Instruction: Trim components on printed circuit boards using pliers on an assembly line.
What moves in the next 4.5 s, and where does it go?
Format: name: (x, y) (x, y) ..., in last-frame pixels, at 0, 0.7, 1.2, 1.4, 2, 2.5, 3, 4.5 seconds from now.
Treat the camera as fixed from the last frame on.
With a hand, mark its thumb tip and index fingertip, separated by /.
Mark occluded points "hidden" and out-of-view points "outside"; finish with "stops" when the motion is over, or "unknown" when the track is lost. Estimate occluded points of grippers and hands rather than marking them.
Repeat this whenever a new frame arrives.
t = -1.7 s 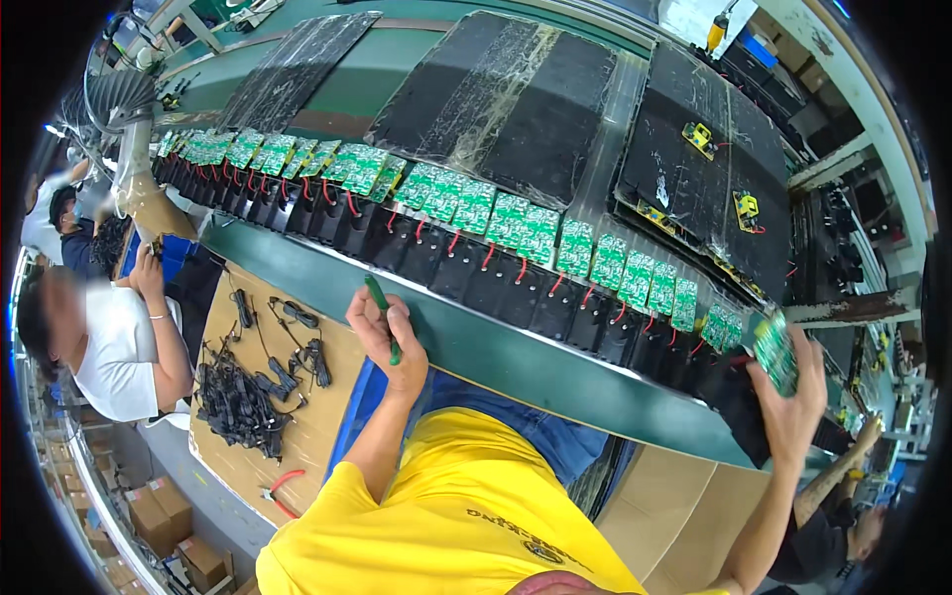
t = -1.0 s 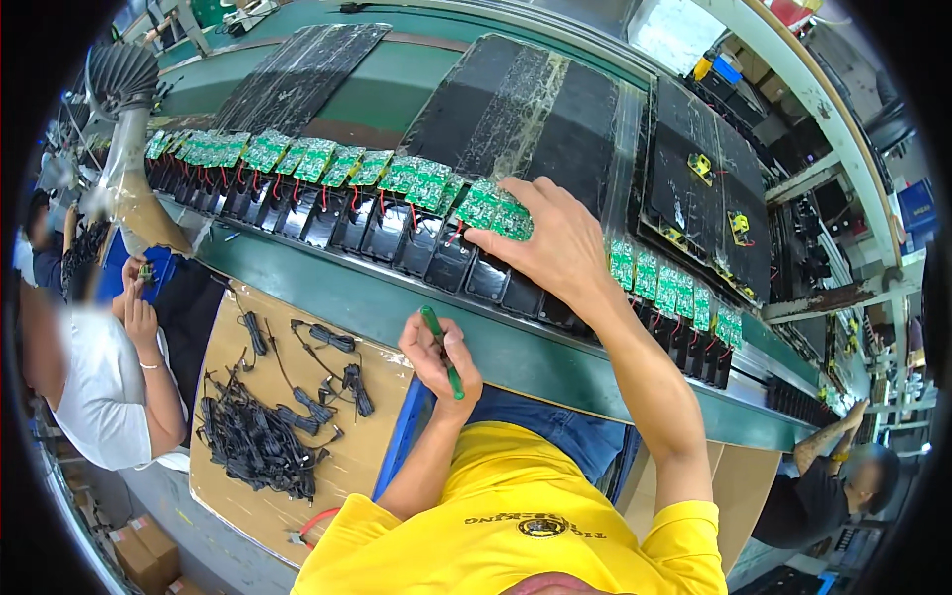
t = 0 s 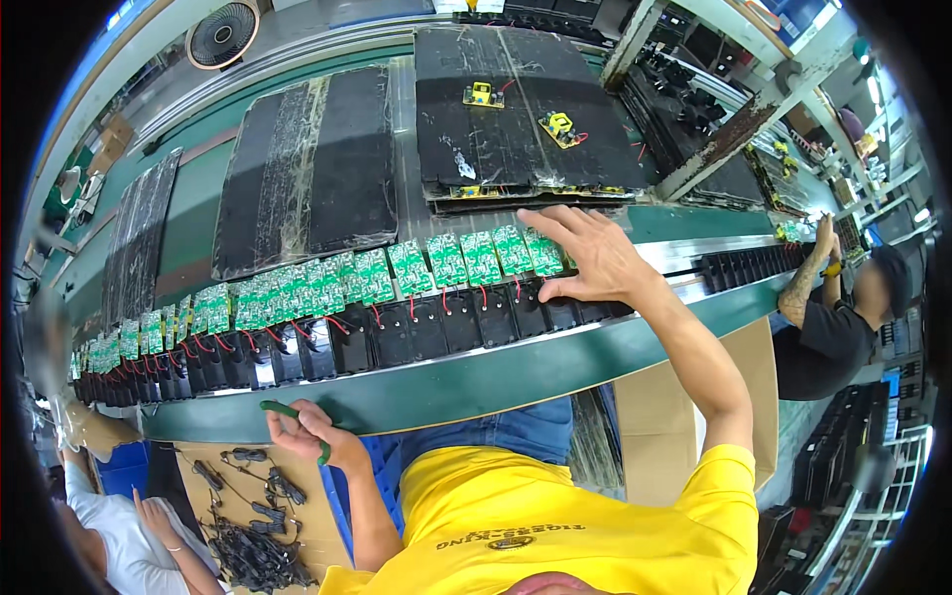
green-handled cutting pliers: (297, 424) (303, 422) (305, 423) (312, 423) (333, 460) (658, 354) (655, 367) (768, 276)
bunch of green circuit boards wired to black housings: (305, 309) (305, 309) (305, 309) (305, 309) (305, 309) (305, 309) (275, 316) hidden
bunch of green circuit boards wired to black housings: (573, 272) (557, 277) (517, 291) (424, 298) (450, 285) (450, 285) (417, 280) hidden
long row of green circuit boards with black housings: (193, 336) (193, 336) (193, 336) (193, 336) (193, 336) (193, 336) (187, 345) (142, 356)
row of empty black plastic housings: (753, 265) (753, 265) (753, 265) (753, 265) (753, 265) hidden hidden (730, 270)
left hand: (299, 412)/(273, 404) (304, 412)/(277, 401) (310, 411)/(281, 402) (313, 410)/(283, 401) (325, 433)/(282, 421) (614, 373)/(615, 327) (516, 313)/(511, 299) (471, 352)/(490, 328)
right hand: (536, 299)/(529, 218) (520, 285)/(523, 225) (489, 303)/(497, 230) (409, 304)/(415, 239) (547, 292)/(540, 242) (652, 370)/(675, 290) (679, 340)/(672, 335) (766, 264)/(768, 262)

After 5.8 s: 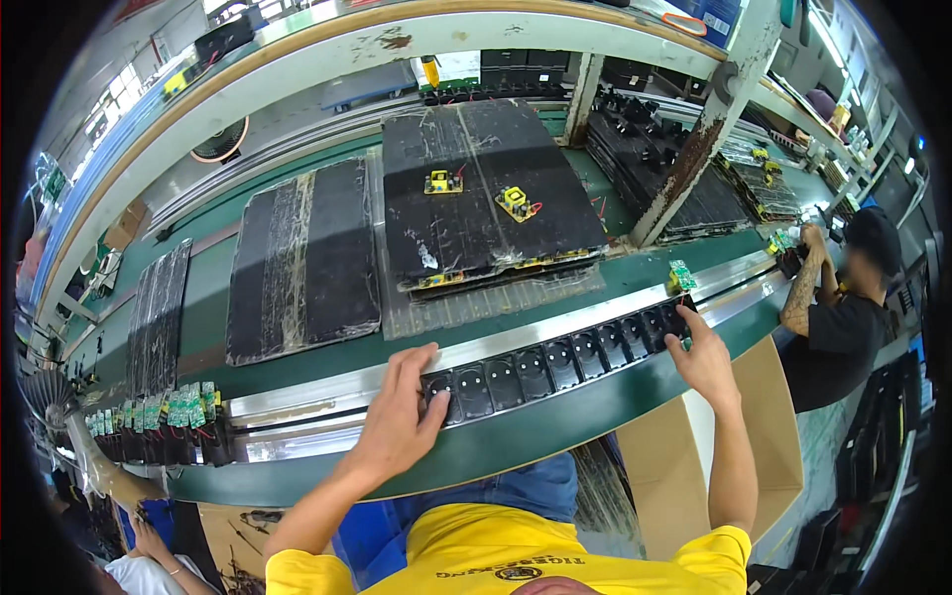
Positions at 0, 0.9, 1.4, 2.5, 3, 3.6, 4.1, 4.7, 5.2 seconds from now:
green-handled cutting pliers: (684, 341) (609, 395) (568, 398) (572, 411) (591, 411) (569, 425) (572, 421) (619, 432) (611, 437)
small circuit board with yellow transformer and wires: (442, 183) (497, 322) (495, 422) (472, 436) (461, 426) (472, 432) (469, 437) (490, 454) (498, 459)
left hand: (448, 400)/(438, 349) (507, 339)/(506, 246) (505, 435)/(521, 359) (506, 427)/(502, 423) (499, 429)/(503, 421) (510, 427)/(518, 425) (519, 444)/(514, 429) (531, 446)/(525, 439) (537, 448)/(532, 443)
right hand: (682, 341)/(687, 313) (560, 394)/(575, 332) (512, 417)/(516, 398) (522, 416)/(520, 405) (543, 410)/(542, 398) (513, 441)/(521, 422) (522, 436)/(529, 418) (726, 393)/(706, 395) (712, 394)/(692, 405)

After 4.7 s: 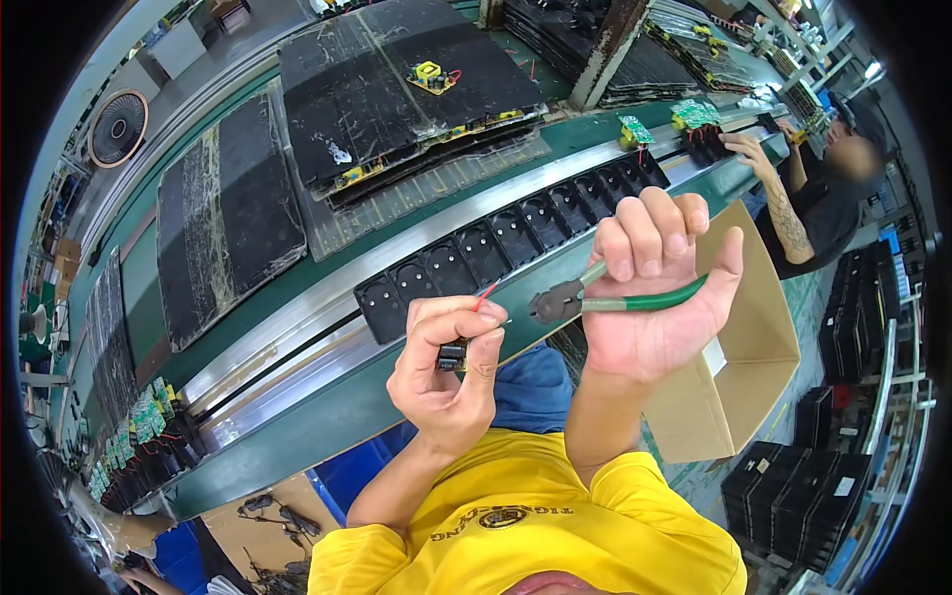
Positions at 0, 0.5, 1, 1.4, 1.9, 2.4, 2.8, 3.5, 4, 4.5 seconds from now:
green-handled cutting pliers: (607, 296) (598, 305) (595, 312) (658, 309) (568, 298) (482, 309) (451, 326) stops
small circuit board with yellow transformer and wires: (454, 357) (465, 361) (472, 361) (490, 372) (480, 369) (310, 324) (324, 301) (328, 303) (329, 304) (340, 305)
left hand: (501, 337)/(491, 328) (509, 338)/(500, 331) (513, 343)/(505, 334) (490, 322)/(505, 324) (475, 319)/(488, 311) (347, 308)/(344, 306) (354, 301)/(348, 299) (354, 304)/(348, 298) (355, 303)/(349, 299) (361, 306)/(357, 302)
right hand: (729, 232)/(709, 232) (711, 236)/(693, 249) (726, 241)/(700, 281) (800, 272)/(769, 238) (518, 325)/(500, 292) (436, 323)/(428, 305) (420, 329)/(414, 312) (421, 328)/(416, 314) (421, 328)/(416, 314) (422, 329)/(407, 304)

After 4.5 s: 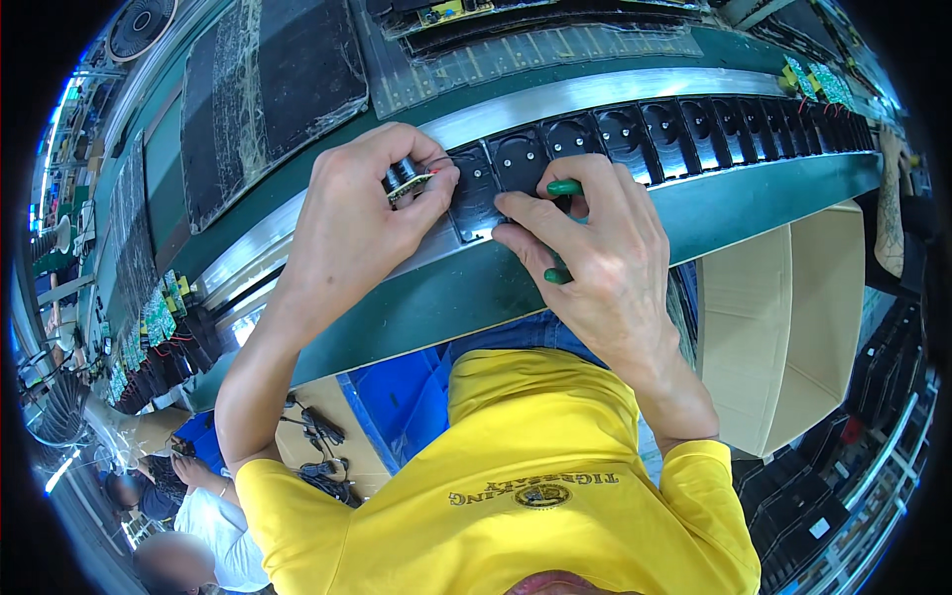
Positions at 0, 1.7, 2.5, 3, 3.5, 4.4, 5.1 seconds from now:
green-handled cutting pliers: (562, 232) (576, 231) (563, 236) (561, 239) (583, 228) (470, 146) (574, 229)
small circuit board with yellow transformer and wires: (406, 180) (420, 188) (432, 183) (443, 183) (443, 190) hidden (463, 131)
left hand: (436, 184)/(431, 178) (431, 187)/(429, 179) (453, 168)/(452, 167) (456, 168)/(453, 169) (443, 177)/(443, 176) (459, 188)/(454, 186) (443, 164)/(446, 142)
right hand: (519, 228)/(508, 192) (525, 229)/(510, 198) (521, 231)/(518, 213) (522, 231)/(516, 213) (500, 234)/(494, 162) (475, 46)/(429, 54) (510, 232)/(499, 210)

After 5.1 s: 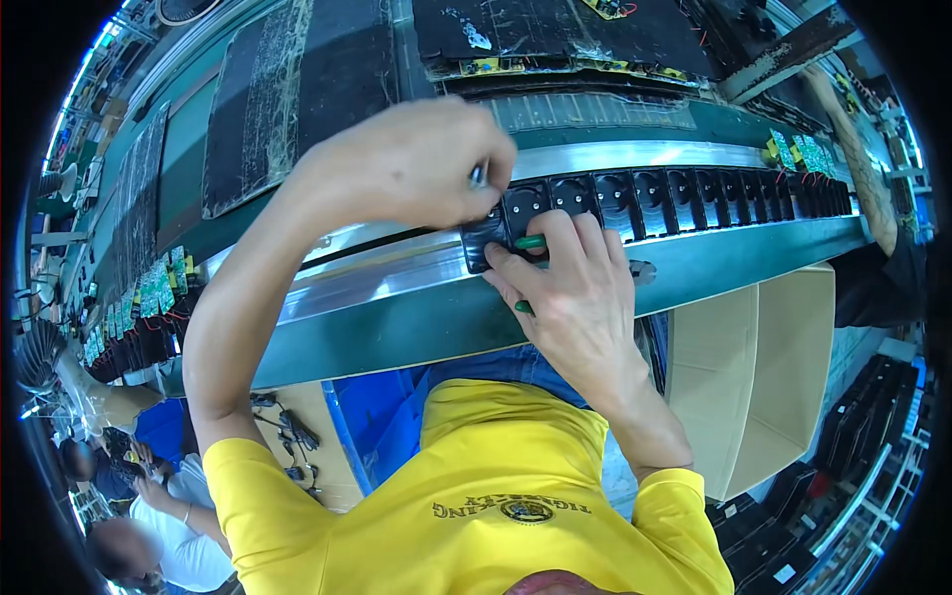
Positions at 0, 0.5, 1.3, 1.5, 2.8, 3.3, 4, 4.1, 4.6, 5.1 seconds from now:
green-handled cutting pliers: (562, 272) (670, 251) (657, 285) (702, 286) (684, 258) (582, 274) (583, 276) (582, 275) (582, 275) (656, 209)
small circuit board with yellow transformer and wires: (479, 176) (407, 171) hidden hidden hidden hidden hidden hidden hidden hidden
small circuit board with yellow transformer and wires: (607, 6) (607, 6) (607, 6) (599, 4) (490, 226) (465, 187) (464, 185) (465, 187) (465, 188) (464, 201)
single black plastic housing: (485, 239) (421, 264) hidden hidden hidden hidden hidden hidden hidden hidden
left hand: (458, 201)/(463, 183) (403, 245)/(439, 200) (514, 17)/outside (579, 12)/outside (548, 246)/(546, 235) (489, 202)/(480, 201) (492, 202)/(481, 199) (490, 205)/(481, 202) (489, 206)/(480, 202) (477, 209)/(488, 203)
right hand: (507, 269)/(501, 249) (589, 269)/(594, 234) (599, 283)/(608, 248) (639, 273)/(657, 236) (582, 265)/(605, 232) (542, 263)/(549, 242) (541, 262)/(547, 243) (541, 262)/(547, 243) (542, 263)/(548, 244) (608, 207)/(577, 155)

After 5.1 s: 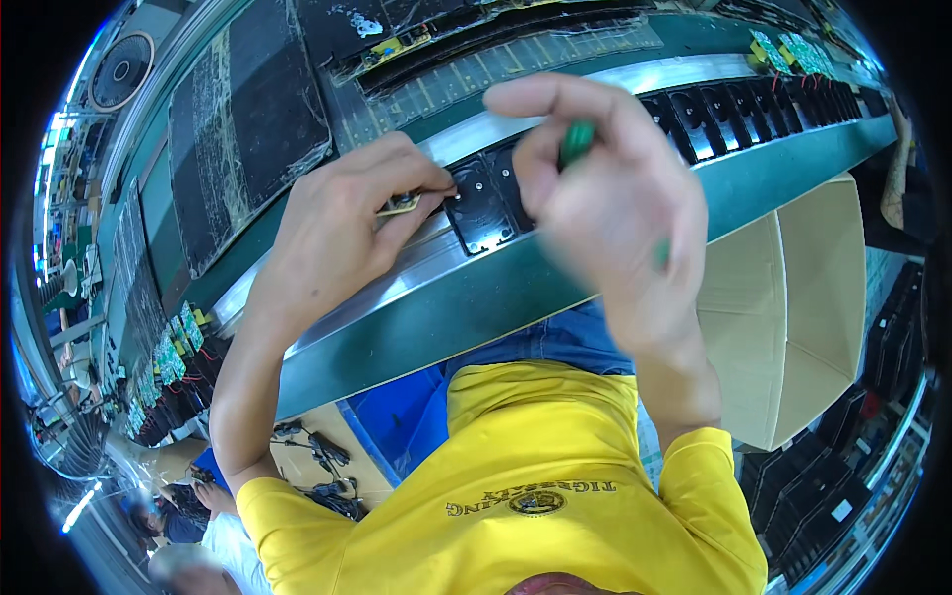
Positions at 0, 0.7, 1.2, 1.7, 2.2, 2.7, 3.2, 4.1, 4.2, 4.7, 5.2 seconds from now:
green-handled cutting pliers: (595, 171) (458, 167) (605, 218) (570, 235) (574, 232) (567, 237) (568, 237) (566, 235) (565, 235) (561, 180) (471, 126)
small circuit board with yellow transformer and wires: (399, 204) (413, 213) (426, 202) (425, 206) (451, 197) (441, 197) (438, 199) (440, 200) (442, 200) (441, 211) hidden
left hand: (421, 205)/(430, 196) (425, 200)/(438, 196) (449, 197)/(445, 193) (449, 191)/(446, 195) (451, 186)/(449, 186) (439, 190)/(441, 187) (441, 190)/(438, 188) (444, 190)/(440, 186) (449, 188)/(444, 187) (449, 199)/(444, 199) (454, 205)/(449, 196)
right hand: (514, 192)/(472, 128) (442, 65)/(418, 46) (532, 220)/(532, 181) (521, 239)/(522, 213) (522, 238)/(523, 213) (524, 241)/(522, 217) (522, 239)/(521, 215) (523, 238)/(522, 214) (523, 238)/(522, 216) (455, 213)/(448, 131) (478, 52)/(427, 69)

